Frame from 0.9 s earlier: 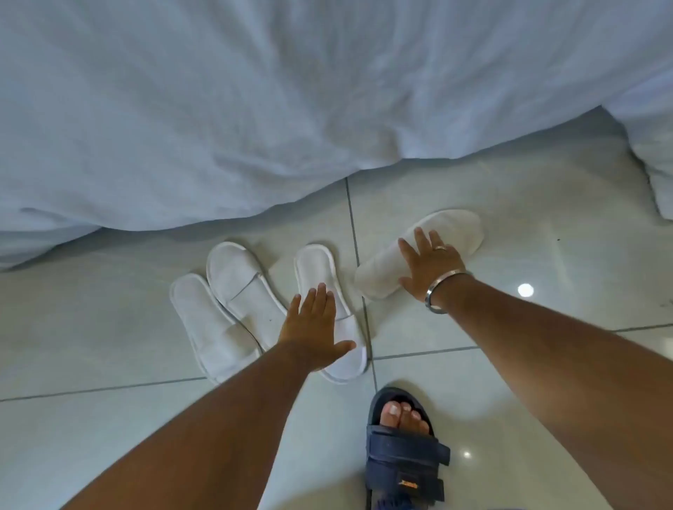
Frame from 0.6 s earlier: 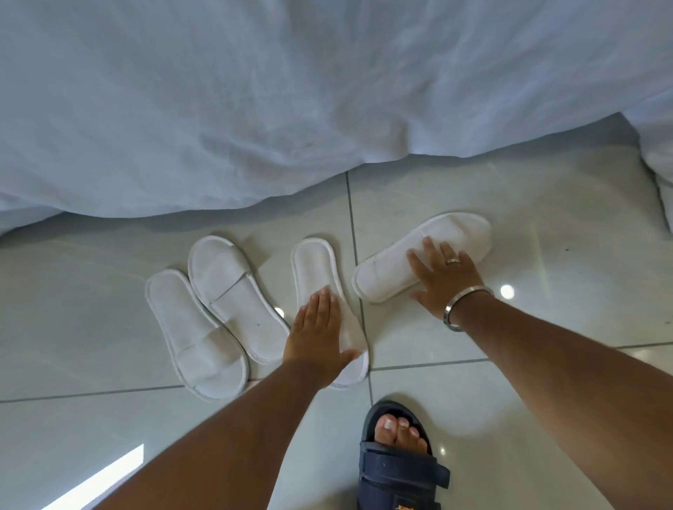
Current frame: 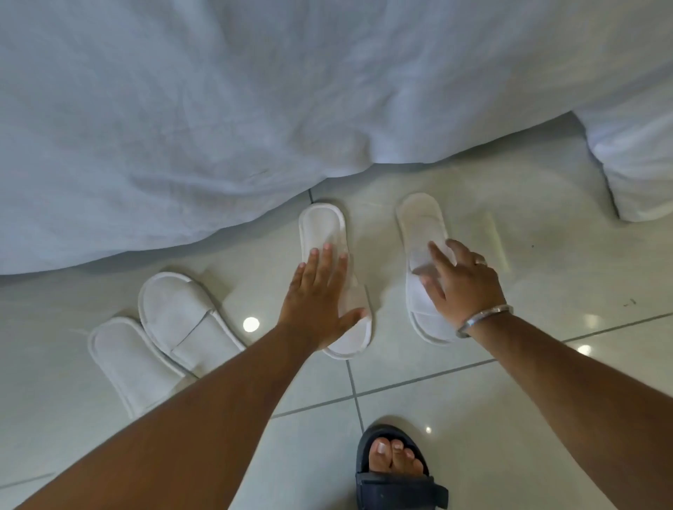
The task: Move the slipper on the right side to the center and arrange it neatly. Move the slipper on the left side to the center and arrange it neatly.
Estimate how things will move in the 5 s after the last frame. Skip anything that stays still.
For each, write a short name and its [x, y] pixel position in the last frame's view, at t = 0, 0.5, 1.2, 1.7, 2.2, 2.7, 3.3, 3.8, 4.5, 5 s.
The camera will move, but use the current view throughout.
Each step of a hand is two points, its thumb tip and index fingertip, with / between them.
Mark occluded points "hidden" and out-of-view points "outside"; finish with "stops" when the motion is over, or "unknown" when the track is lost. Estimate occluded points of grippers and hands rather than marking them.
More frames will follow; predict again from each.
white slipper: [429, 268] [421, 264] [410, 267] [484, 265] [512, 266] [479, 273] stops
white slipper: [333, 281] [347, 276] [359, 278] [430, 282] [460, 284] [430, 271] stops
white slipper: [195, 334] [195, 334] [195, 334] [195, 334] [195, 334] [195, 334] [199, 341] [198, 337] [182, 291] [193, 335]
white slipper: [139, 373] [139, 373] [139, 373] [139, 373] [139, 373] [139, 373] [114, 380] [101, 384] [90, 399] [82, 391]
left hand: [362, 311]/[339, 252] [370, 305]/[353, 245] [360, 316]/[341, 253] [433, 330]/[415, 268] [460, 326]/[442, 264] [164, 384]/[127, 333] [118, 389]/[112, 326] [112, 391]/[109, 327] [113, 431]/[95, 348] [111, 431]/[89, 346]
right hand: [425, 281]/[432, 246] [408, 298]/[405, 254] [400, 317]/[404, 267] [481, 305]/[469, 273] [503, 307]/[502, 273] [225, 370]/[191, 324] [206, 365]/[175, 322] [184, 335]/[178, 294] [193, 349]/[210, 289] [189, 381]/[206, 333]

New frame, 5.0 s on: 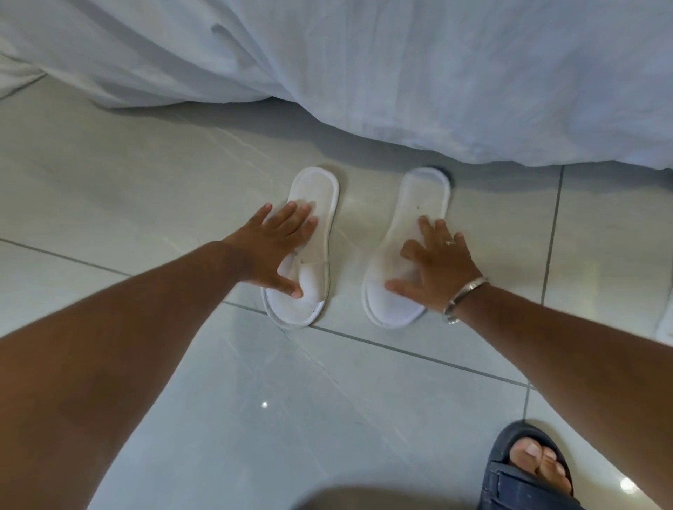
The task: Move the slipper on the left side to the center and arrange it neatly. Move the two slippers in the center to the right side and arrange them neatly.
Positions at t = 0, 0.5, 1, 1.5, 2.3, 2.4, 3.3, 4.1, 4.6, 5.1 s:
white slipper: [668, 321] [668, 321] [668, 321] [668, 321] [668, 321] [668, 321] outside outside hidden hidden
white slipper: [408, 248] [337, 256] [332, 253] [333, 254] [333, 252] [333, 252] [333, 252] [333, 252] [333, 252] [325, 240]
white slipper: [302, 247] [282, 243] [276, 244] [275, 242] [270, 239] [270, 239] [270, 239] [270, 239] [270, 239] [272, 230]
left hand: [302, 294]/[314, 213] [269, 302]/[290, 217] [255, 308]/[284, 220] [251, 305]/[284, 217] [357, 285]/[340, 215] [483, 322]/[468, 249] outside [522, 298]/[519, 243] [253, 293]/[252, 235] [254, 280]/[255, 222]
right hand: [389, 287]/[404, 253] [314, 295]/[324, 231] [305, 290]/[318, 228] [300, 291]/[320, 231] [456, 315]/[462, 242] [591, 370]/[612, 297] outside outside [337, 299]/[341, 242] [320, 288]/[328, 229]

